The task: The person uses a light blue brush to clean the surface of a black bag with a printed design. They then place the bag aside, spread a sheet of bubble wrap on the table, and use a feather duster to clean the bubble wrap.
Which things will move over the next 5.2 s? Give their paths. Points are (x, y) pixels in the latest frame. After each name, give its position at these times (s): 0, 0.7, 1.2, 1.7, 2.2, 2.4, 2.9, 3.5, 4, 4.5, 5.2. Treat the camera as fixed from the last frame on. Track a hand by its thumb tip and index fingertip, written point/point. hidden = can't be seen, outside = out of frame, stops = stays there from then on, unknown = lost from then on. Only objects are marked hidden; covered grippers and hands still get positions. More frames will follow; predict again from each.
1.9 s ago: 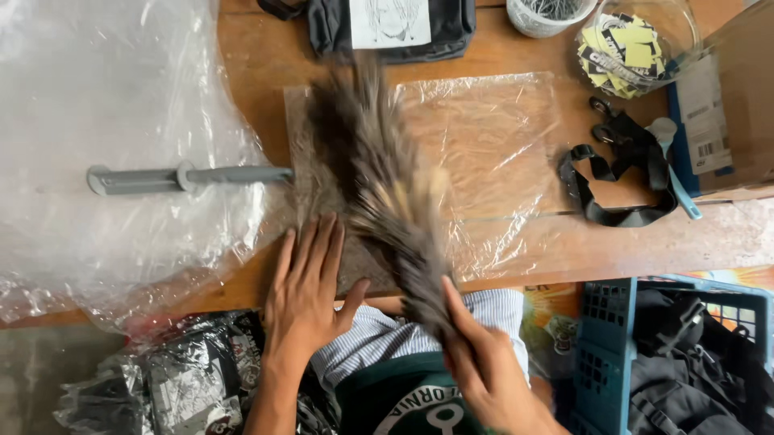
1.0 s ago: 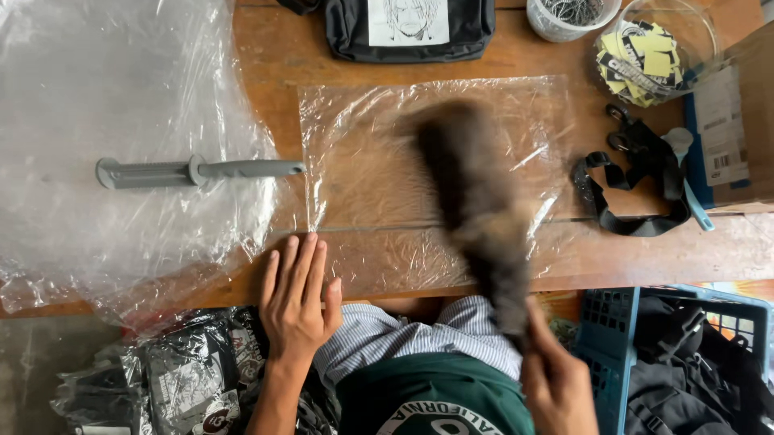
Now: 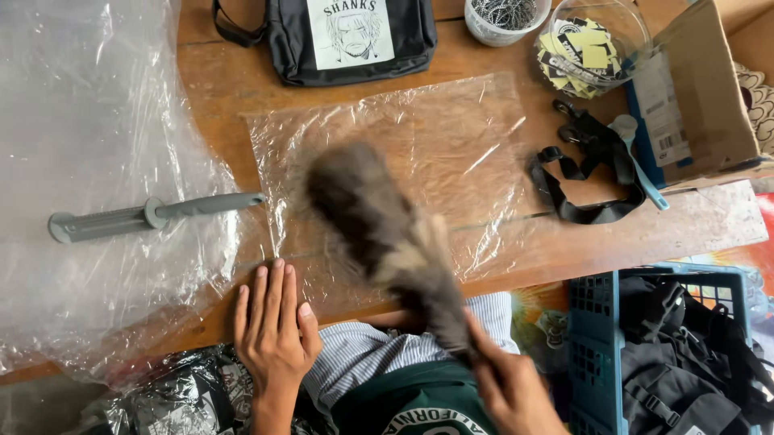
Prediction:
brown feather duster: (399, 251) (501, 213) (516, 199) (533, 236) (464, 309) (470, 299) outside (555, 12) (691, 156) (590, 192) (505, 214)
small clear plastic sheet: (393, 193) (393, 193) (393, 193) (393, 193) (413, 198) (436, 205) (531, 180) (434, 168) (452, 205) (412, 207) (409, 198)
left hand: (302, 306)/(291, 268) (302, 307)/(291, 267) (306, 307)/(291, 266) (319, 329)/(332, 306) (339, 314)/(314, 297) (319, 298)/(307, 287) (200, 97)/(230, 124) (280, 76)/(284, 80) (419, 233)/(413, 159) (384, 252)/(397, 191) (377, 242)/(366, 180)
right hand: (482, 360)/(467, 308) (533, 328)/(538, 281) (539, 318)/(550, 272) (587, 306)/(600, 273) (550, 314)/(538, 271) (567, 313)/(576, 302) (720, 211)/(770, 151) (599, 61)/(639, 60) (641, 274)/(635, 282) (586, 343)/(577, 350) (543, 372)/(542, 311)

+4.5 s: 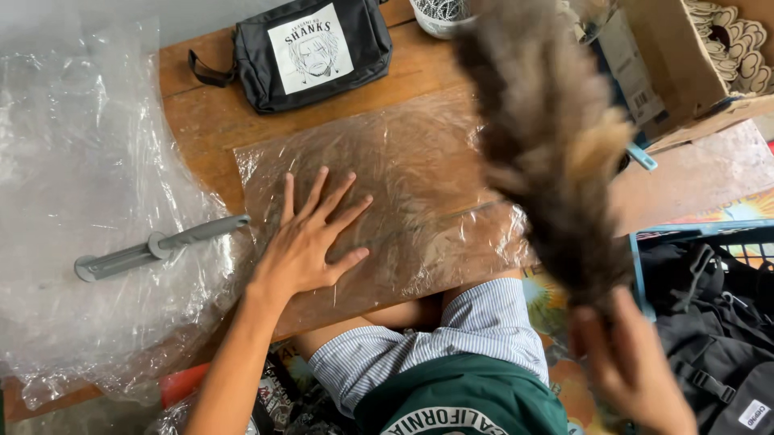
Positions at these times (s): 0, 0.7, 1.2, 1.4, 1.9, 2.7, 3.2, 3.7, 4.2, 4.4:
brown feather duster: (562, 163) (483, 199) (535, 181) (467, 219) (331, 217) (509, 201) (556, 204) (531, 178) (478, 164) (350, 260)
left hand: (369, 252)/(370, 193) (360, 244)/(341, 188) (347, 275)/(324, 231) (328, 293)/(305, 247) (327, 296)/(302, 255) (304, 293)/(289, 257) (307, 294)/(297, 260) (311, 294)/(308, 265) stops
right hand: (579, 317)/(574, 325) (540, 351)/(532, 290) (552, 333)/(557, 275) (536, 338)/(529, 280) (420, 312)/(402, 259) (534, 326)/(519, 288) (575, 334)/(556, 311) (552, 317)/(536, 306) (503, 301)/(498, 247) (453, 343)/(428, 292)

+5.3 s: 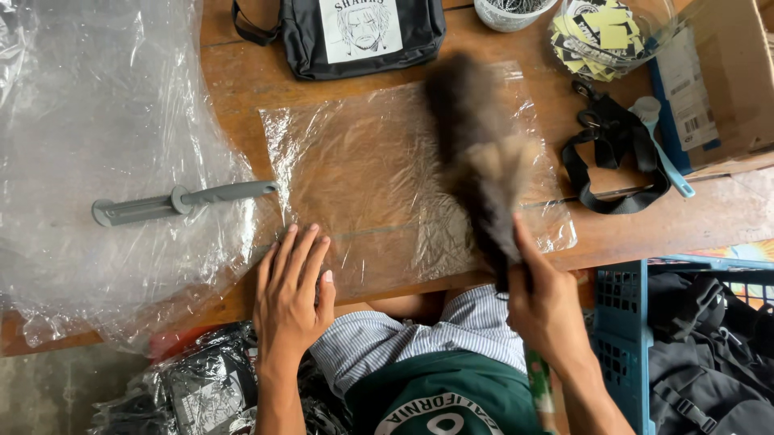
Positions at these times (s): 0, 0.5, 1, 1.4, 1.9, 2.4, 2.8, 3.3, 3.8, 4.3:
brown feather duster: (484, 169) (501, 170) (508, 180) (459, 229) (573, 90) outside outside outside stops
left hand: (325, 272)/(327, 239) (328, 272)/(330, 239) (327, 272)/(332, 241) (332, 276)/(330, 240) (457, 93)/(387, 51) outside outside (423, 222)/(422, 164) (406, 254)/(390, 199) (392, 246)/(383, 196)
right hand: (515, 272)/(512, 218) (519, 286)/(518, 228) (527, 297)/(530, 240) (522, 339)/(510, 282) (732, 129)/(728, 53) outside outside (622, 79)/(618, 29) (585, 143)/(582, 108) (407, 75)/(406, 20)

